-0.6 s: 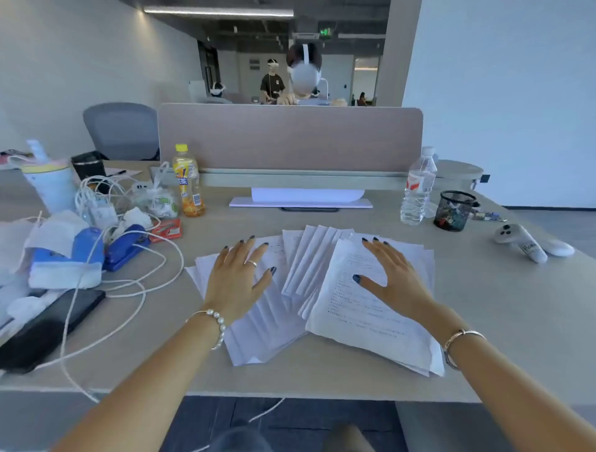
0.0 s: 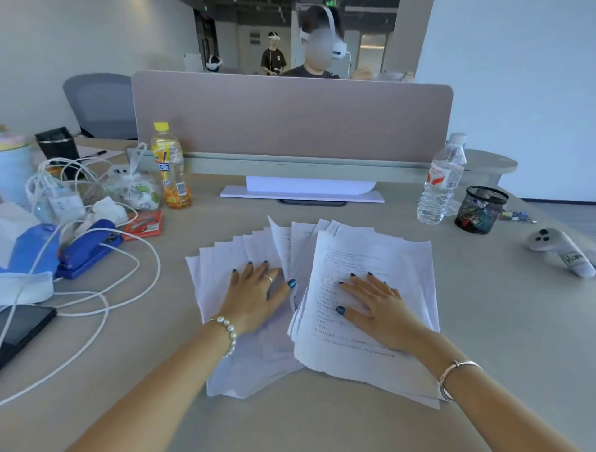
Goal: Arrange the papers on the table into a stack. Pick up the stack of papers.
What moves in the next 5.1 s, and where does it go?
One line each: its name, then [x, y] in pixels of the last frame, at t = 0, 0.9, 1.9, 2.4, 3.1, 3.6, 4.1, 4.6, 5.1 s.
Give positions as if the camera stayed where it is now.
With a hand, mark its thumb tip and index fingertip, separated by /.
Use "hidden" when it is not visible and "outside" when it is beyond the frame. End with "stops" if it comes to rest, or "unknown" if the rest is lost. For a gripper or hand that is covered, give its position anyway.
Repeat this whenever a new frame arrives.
stack of printed white papers: [321, 308] [338, 316] [338, 320] [332, 325] [371, 150] [369, 233] [371, 242] [384, 190] [379, 229]
left hand: [289, 283]/[279, 269] [302, 259]/[299, 248] [300, 292]/[302, 268] [303, 291]/[285, 266] [315, 189]/[276, 143] [325, 232]/[294, 192] [338, 223]/[327, 201] [345, 181]/[325, 162] [344, 253]/[335, 239]
right hand: [343, 308]/[340, 279] [352, 289]/[360, 265] [364, 302]/[373, 262] [356, 303]/[366, 262] [383, 210]/[400, 195] [398, 243]/[406, 209] [394, 244]/[401, 223] [415, 202]/[424, 185] [395, 263]/[398, 253]

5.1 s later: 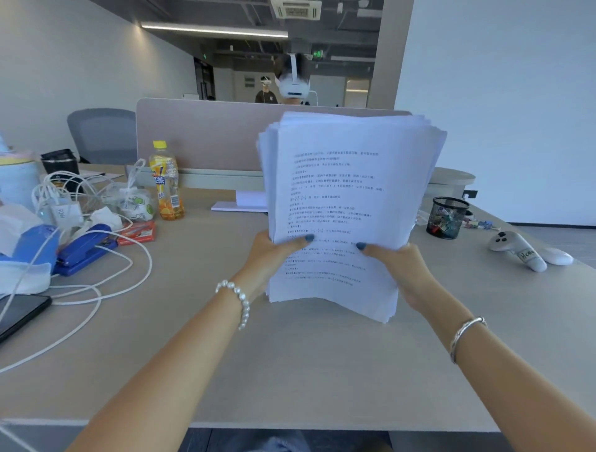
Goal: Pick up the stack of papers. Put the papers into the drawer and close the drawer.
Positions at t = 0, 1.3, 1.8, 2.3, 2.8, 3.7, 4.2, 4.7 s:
stack of printed white papers: [343, 214] outside outside outside outside outside outside outside
left hand: [315, 237]/[308, 227] outside outside outside outside outside outside outside
right hand: [360, 246]/[362, 239] outside outside outside outside outside outside outside

